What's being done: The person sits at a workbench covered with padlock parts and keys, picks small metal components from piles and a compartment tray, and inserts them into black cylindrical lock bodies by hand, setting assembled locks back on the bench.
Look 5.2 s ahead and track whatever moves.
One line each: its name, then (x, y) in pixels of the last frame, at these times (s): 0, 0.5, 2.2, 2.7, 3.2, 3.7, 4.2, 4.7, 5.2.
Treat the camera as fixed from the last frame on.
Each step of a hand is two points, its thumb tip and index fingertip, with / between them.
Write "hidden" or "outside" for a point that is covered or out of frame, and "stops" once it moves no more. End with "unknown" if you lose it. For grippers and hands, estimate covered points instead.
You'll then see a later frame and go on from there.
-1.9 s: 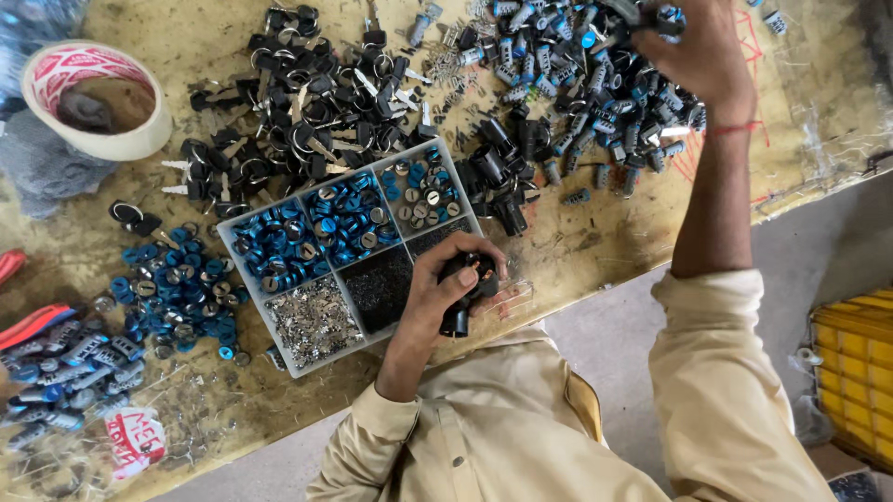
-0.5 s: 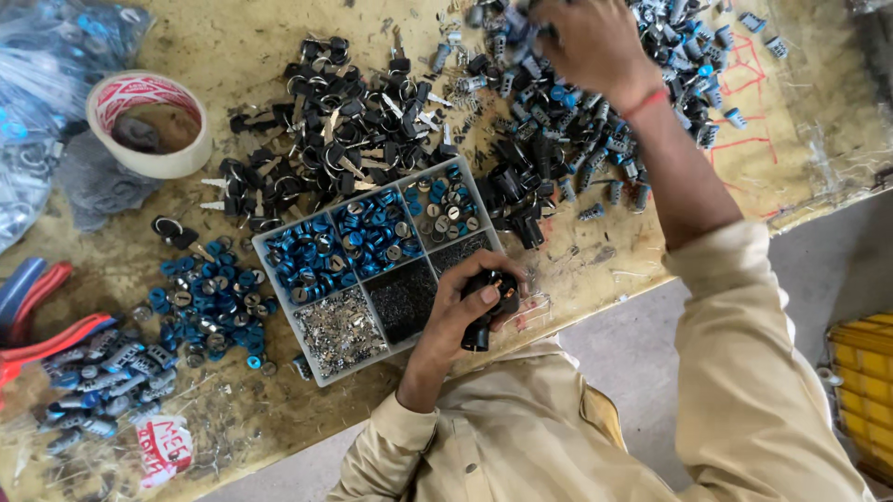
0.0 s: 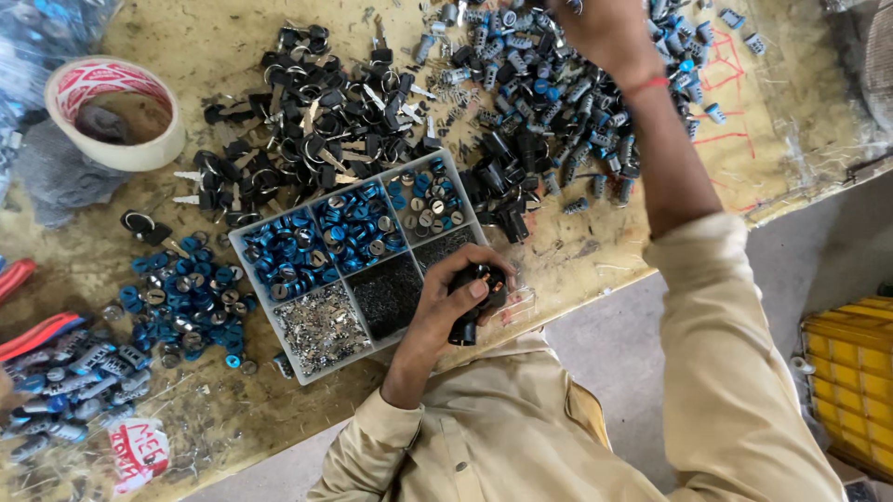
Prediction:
black lock body with copper contacts: (476, 297) (475, 300) (472, 309) (473, 307) (474, 308) (476, 304) (475, 302) (417, 384) outside
small round metal contact piece: hidden hidden hidden hidden hidden hidden hidden (422, 197) (194, 482)
left hand: (483, 284)/(505, 273) (484, 287)/(506, 275) (478, 299)/(498, 287) (478, 299)/(499, 287) (481, 299)/(504, 286) (483, 295)/(505, 279) (479, 297)/(502, 280) (406, 375)/(437, 347) outside

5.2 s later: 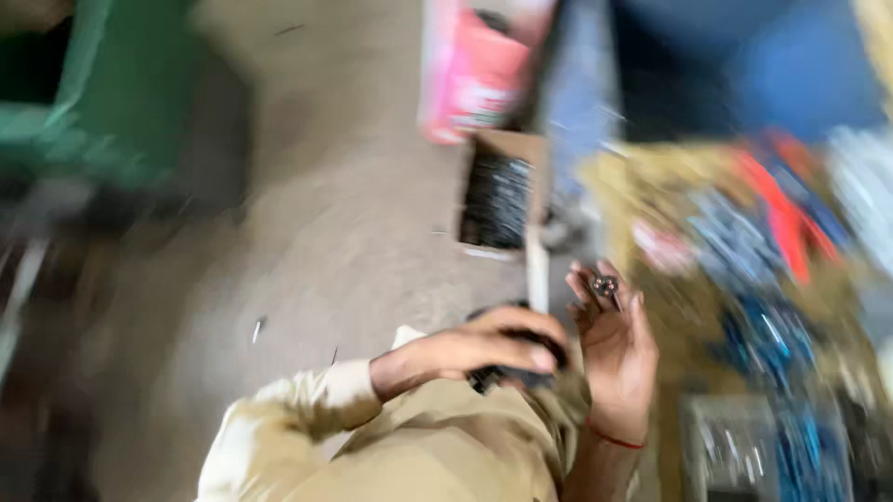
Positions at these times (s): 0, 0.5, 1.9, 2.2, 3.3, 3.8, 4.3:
small round metal contact piece: (604, 286) (508, 284) (513, 292) (501, 293) hidden hidden hidden
left hand: (544, 362)/(558, 361) (545, 363)/(560, 373) (663, 404)/(699, 393) (656, 408)/(691, 399) unknown
right hand: (637, 294)/(601, 266) (498, 254)/(489, 263) (512, 268)/(501, 268) (492, 265)/(485, 269) (476, 260)/(466, 266) (541, 307)/(527, 304) (573, 326)/(560, 321)

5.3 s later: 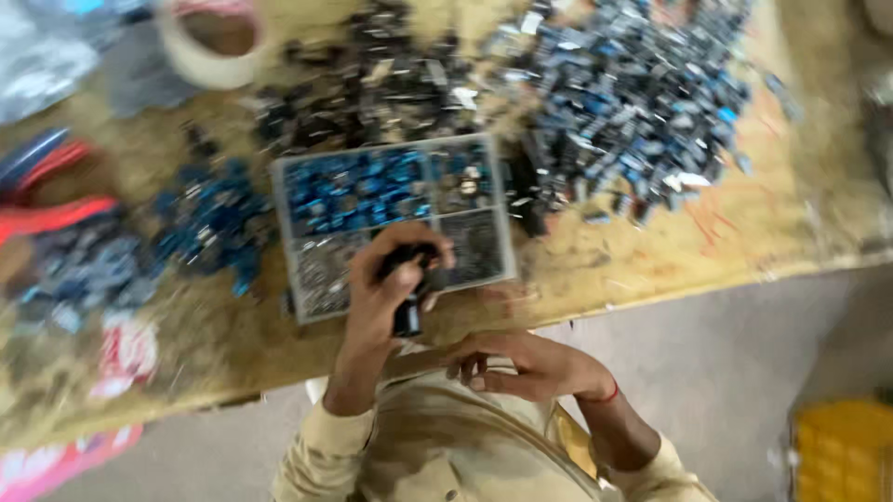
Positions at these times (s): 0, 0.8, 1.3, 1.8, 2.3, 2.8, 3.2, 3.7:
black lock body with copper contacts: (407, 283) (439, 298) stops
left hand: (408, 272)/(435, 249) (435, 283)/(462, 280) (430, 290)/(458, 286) (432, 289)/(461, 282) (443, 292)/(469, 288) (435, 290)/(462, 286) stops
right hand: (476, 380)/(453, 358) (760, 60)/(749, 60) (667, 100)/(676, 70) unknown

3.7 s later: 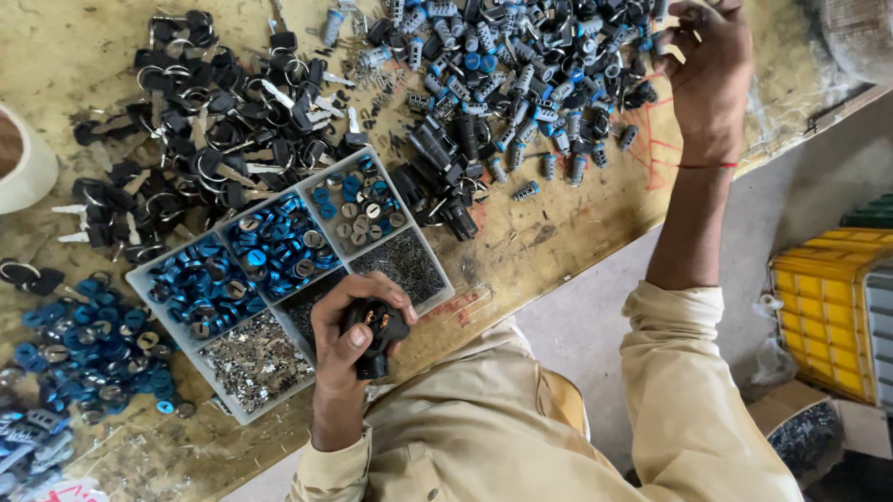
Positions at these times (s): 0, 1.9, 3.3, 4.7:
black lock body with copper contacts: (374, 332) (394, 331) (375, 341) (333, 379)
left hand: (363, 331)/(397, 301) (396, 335)/(430, 303) (369, 347)/(404, 315) (325, 396)/(375, 354)
right hand: (712, 11)/(697, 11) outside unknown

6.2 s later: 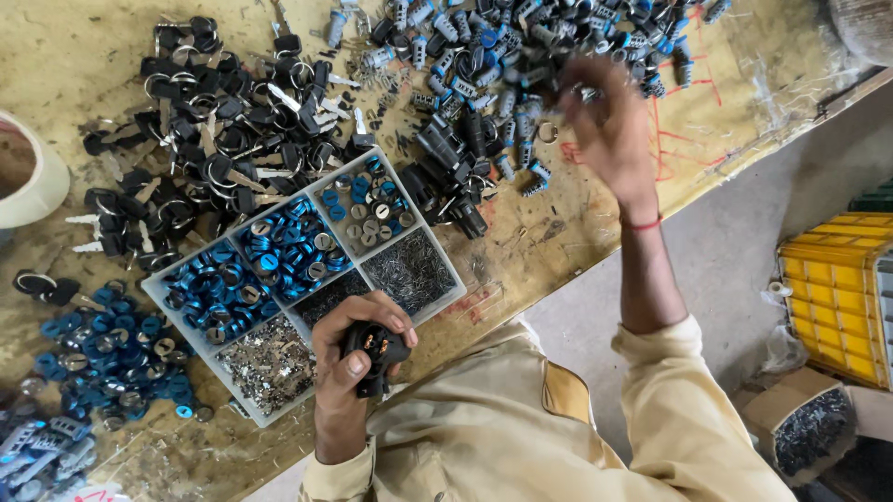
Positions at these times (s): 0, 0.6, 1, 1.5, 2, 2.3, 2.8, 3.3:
round black switch cap: hidden hidden hidden hidden hidden (510, 152) (516, 137) (655, 149)
left hand: (358, 360)/(395, 327) (363, 358)/(399, 325) (370, 362)/(404, 329) (370, 357)/(400, 325) (373, 358)/(407, 325) (372, 358)/(406, 324) (375, 364)/(410, 329) (374, 365)/(409, 332)

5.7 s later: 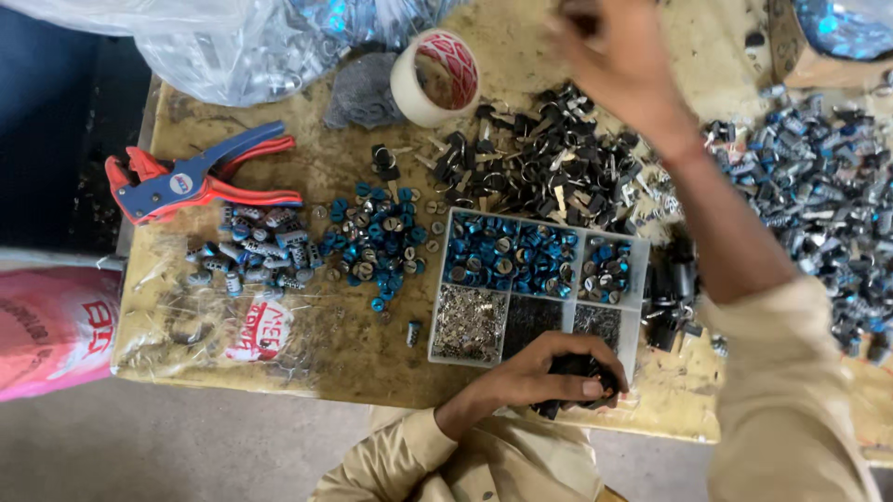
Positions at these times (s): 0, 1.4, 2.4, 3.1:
left hand: (597, 389)/(612, 386) (574, 399)/(592, 390) stops
right hand: (588, 49)/(591, 29) (707, 299)/(716, 271) (653, 303)/(668, 271) (652, 307)/(671, 291)

